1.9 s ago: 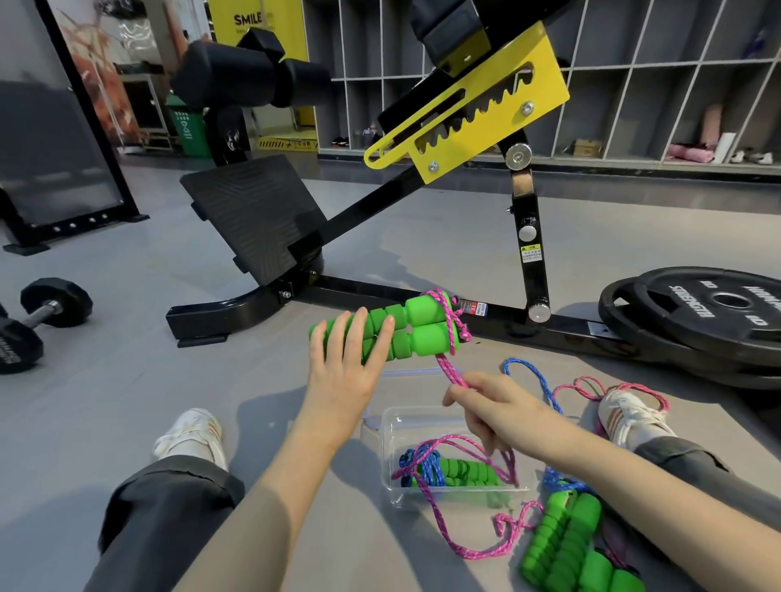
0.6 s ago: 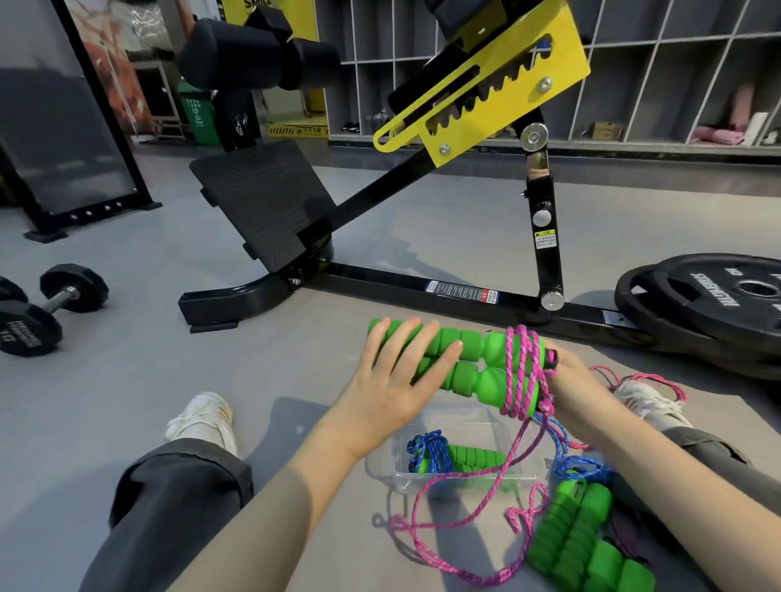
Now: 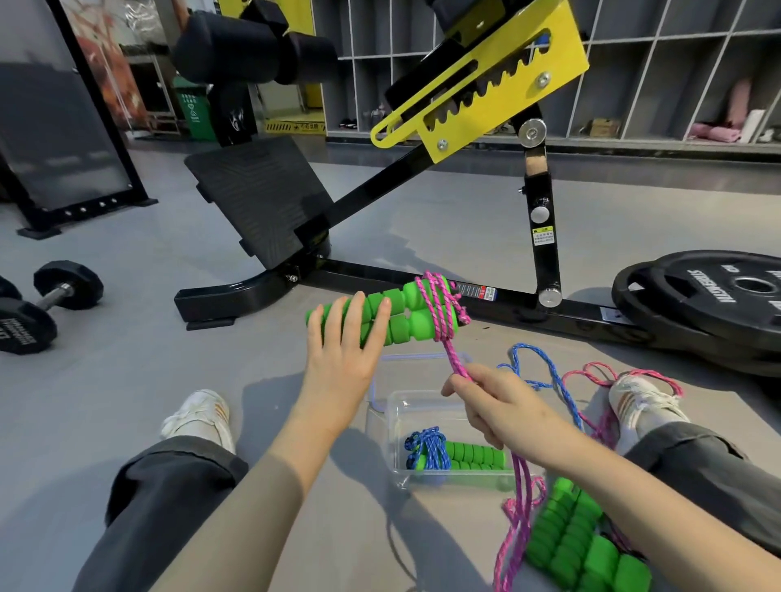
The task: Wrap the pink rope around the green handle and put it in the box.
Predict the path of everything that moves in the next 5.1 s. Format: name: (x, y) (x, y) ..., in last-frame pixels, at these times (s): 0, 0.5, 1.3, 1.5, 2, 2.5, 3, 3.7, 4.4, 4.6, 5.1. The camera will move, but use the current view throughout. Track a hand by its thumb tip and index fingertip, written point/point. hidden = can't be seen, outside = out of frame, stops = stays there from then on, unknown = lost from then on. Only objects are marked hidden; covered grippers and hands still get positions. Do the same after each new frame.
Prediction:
pink jump rope with green handles: (393, 316) (413, 345) (436, 328) (421, 332) (394, 329) (441, 367) (471, 359) (410, 333) (477, 395) (496, 400) (502, 368)
left hand: (343, 330)/(373, 294) (360, 348)/(395, 319) (382, 331)/(414, 303) (369, 338)/(401, 307) (345, 340)/(374, 306) (395, 357)/(428, 340) (413, 347)/(451, 330) (359, 342)/(394, 309) (425, 374)/(466, 362) (447, 381)/(483, 368) (441, 359)/(479, 339)
right hand: (450, 373)/(443, 398) (506, 326)/(498, 361) (484, 368)/(471, 397) (442, 392)/(440, 412) (465, 363)/(466, 377) (511, 311)/(513, 340) (503, 355)/(495, 377) (465, 397)/(475, 422) (511, 362)/(518, 359) (532, 358)/(539, 346) (551, 370)/(535, 386)

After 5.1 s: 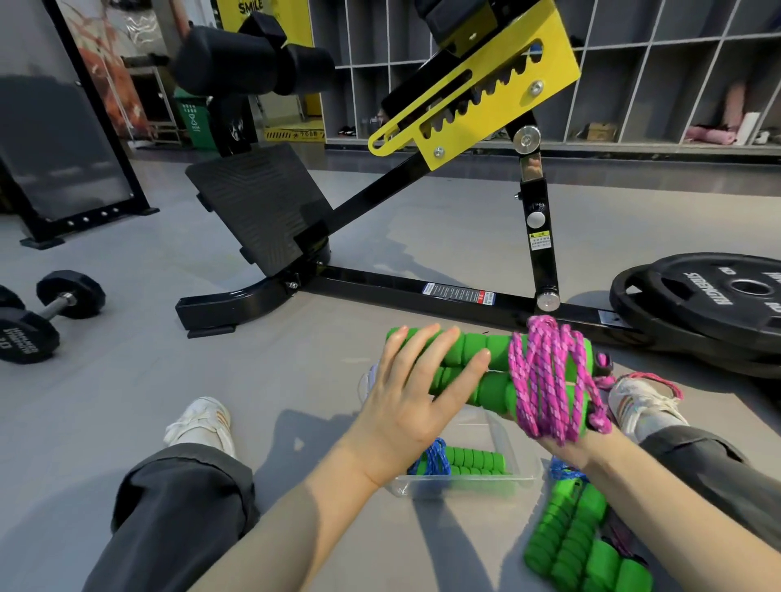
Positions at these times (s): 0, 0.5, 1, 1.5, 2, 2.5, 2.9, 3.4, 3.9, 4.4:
pink jump rope with green handles: (498, 372) (486, 336) (437, 321) (436, 326) (423, 326) (422, 333) (439, 346) (465, 353) (465, 362) (462, 381)
left hand: (437, 364)/(474, 344) (437, 363)/(445, 315) (419, 355)/(414, 308) (400, 370)/(413, 314) (386, 379)/(400, 315) (365, 371)/(401, 310) (384, 346)/(429, 323) (422, 348)/(459, 336) (416, 354)/(456, 342) (420, 379)/(454, 364)
right hand: (548, 374)/(532, 390) (525, 324)/(515, 332) (483, 366)/(473, 390) (464, 376)/(478, 408) (470, 389)/(469, 412) (463, 400)/(479, 414) (507, 342)/(503, 351) (527, 326)/(523, 332) (518, 334)/(524, 335) (503, 420)/(501, 356)

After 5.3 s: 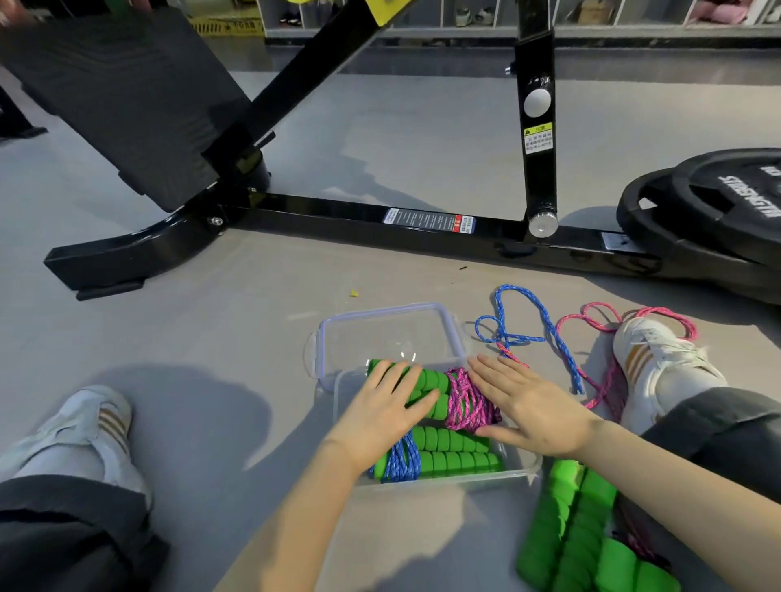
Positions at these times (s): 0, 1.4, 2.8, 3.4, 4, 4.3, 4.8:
pink jump rope with green handles: (433, 395) (423, 402) (414, 399) stops
left hand: (365, 431)/(427, 387) (402, 405)/(402, 367) (392, 473)/(415, 435) (419, 482)/(404, 390) (466, 494)/(411, 403) (418, 430)/(406, 400) (436, 459)/(421, 416)
right hand: (470, 415)/(478, 370) (453, 414)/(457, 360) (448, 412)/(451, 361) (451, 408)/(460, 366) (449, 418)/(454, 387) (468, 451)/(451, 372) (466, 456)/(451, 371)

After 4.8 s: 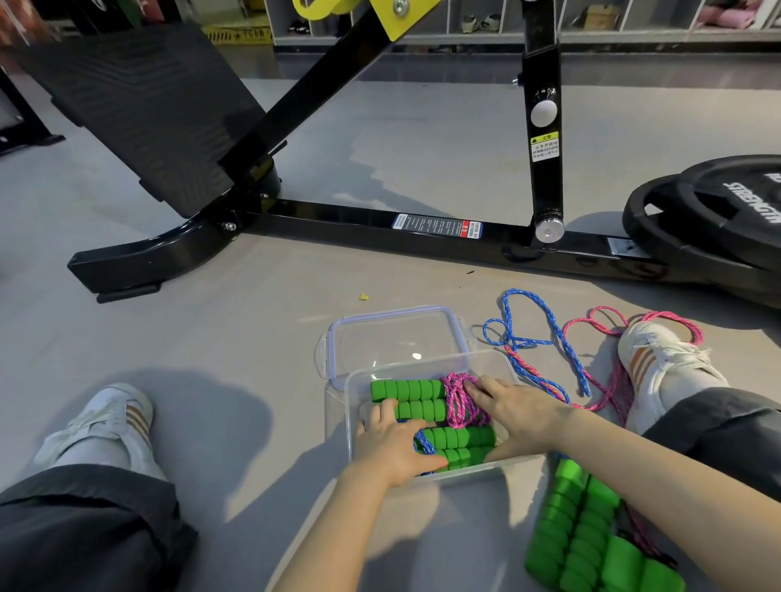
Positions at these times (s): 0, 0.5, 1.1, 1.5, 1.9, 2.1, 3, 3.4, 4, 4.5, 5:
pink jump rope with green handles: (425, 400) (426, 399) (424, 404) (420, 407) (433, 399) (425, 400) (424, 406) (421, 410) (404, 421) stops
coiled blue jump rope with green handles: (443, 447) (444, 447) (440, 452) (433, 448) (453, 452) (454, 447) (454, 449) (447, 462) (417, 556) stops
clear plastic box: (439, 417) (439, 417) (439, 417) (439, 417) (439, 417) (439, 417) (439, 417) (439, 417) (421, 430) (405, 421) (407, 433)
left hand: (446, 458)/(431, 416) (445, 463)/(425, 421) (449, 456)/(412, 416) (451, 458)/(400, 390) (462, 422)/(421, 386) (462, 407)/(449, 364) (430, 417)/(381, 390) (436, 425)/(381, 395) (403, 466)/(367, 465) (403, 464)/(377, 453) (396, 501)/(395, 505)
right hand: (475, 456)/(460, 373) (471, 458)/(460, 370) (456, 454)/(459, 374) (452, 465)/(457, 371) (459, 414)/(457, 369) (480, 383)/(457, 365) (478, 415)/(473, 391) (477, 405)/(475, 380) (456, 470)/(472, 388) (475, 471)/(476, 386) (441, 482)/(449, 462)

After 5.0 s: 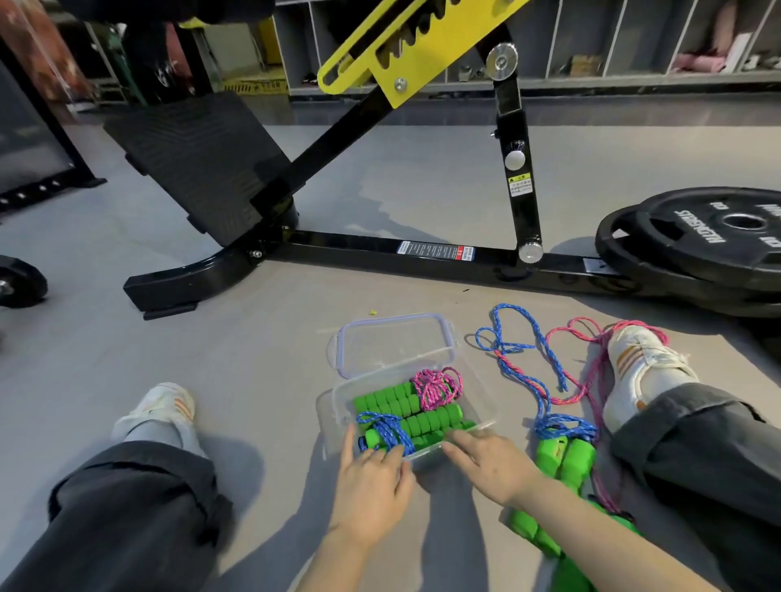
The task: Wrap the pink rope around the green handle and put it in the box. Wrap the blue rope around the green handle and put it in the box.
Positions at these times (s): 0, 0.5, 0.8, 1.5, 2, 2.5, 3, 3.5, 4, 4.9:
pink jump rope with green handles: (403, 397) (403, 397) (403, 397) (409, 435) (413, 422) stops
blue jump rope with green handles: (553, 486) (553, 486) (553, 486) (553, 486) (553, 486) (553, 486) (562, 488) (534, 484) (486, 487) (424, 503)
clear plastic box: (409, 409) (418, 450) (412, 460) (408, 419) (408, 407) stops
left hand: (401, 464)/(401, 472) (337, 454)/(365, 426) (343, 500)/(346, 468) (411, 463)/(390, 392) (427, 443)/(384, 396) (428, 437)/(395, 401) (567, 556)/(534, 515) (513, 507)/(505, 466) (456, 506)/(460, 447) (404, 517)/(401, 469)
right hand: (436, 445)/(445, 439) (457, 423)/(452, 411) (448, 410)/(433, 376) (439, 450)/(448, 445) (436, 441)/(427, 390) (467, 467)/(460, 415) (588, 506)/(550, 447) (579, 488)/(535, 454) (544, 491)/(504, 440) (450, 523)/(429, 456)

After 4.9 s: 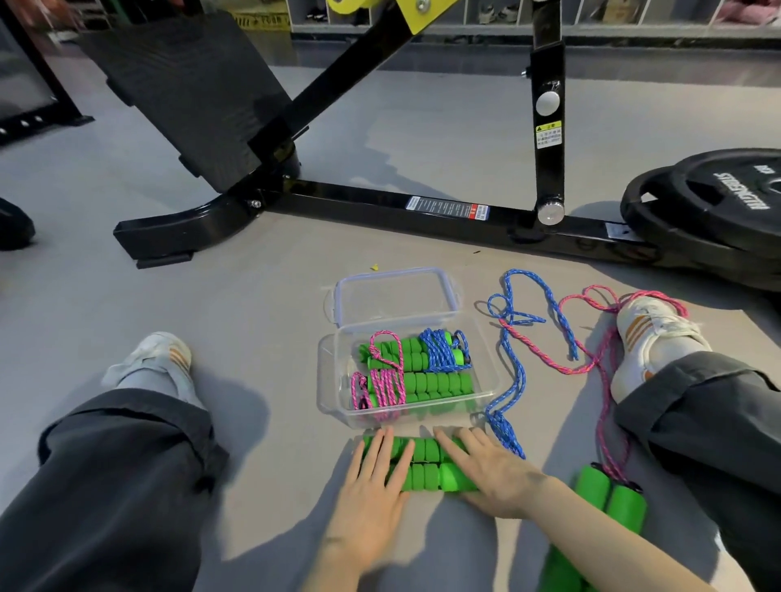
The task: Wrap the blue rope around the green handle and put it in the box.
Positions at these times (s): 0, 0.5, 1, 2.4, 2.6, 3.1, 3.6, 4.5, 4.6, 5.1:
blue jump rope with green handles: (426, 464) (435, 466) (423, 408) (299, 291) (276, 271) (248, 184) (55, 7) (270, 142) (251, 151) (195, 185)
left hand: (405, 476)/(404, 430) (410, 499)/(437, 441) (348, 447)/(415, 365) (214, 313)/(301, 269) (193, 305)/(273, 243) (155, 219)/(243, 153) outside (173, 150)/(256, 96) (152, 158)/(234, 109) (90, 223)/(176, 154)
right hand: (452, 484)/(433, 419) (482, 492)/(450, 423) (469, 444)/(446, 362) (661, 112)/(637, 113) (640, 73)/(625, 106) outside unknown

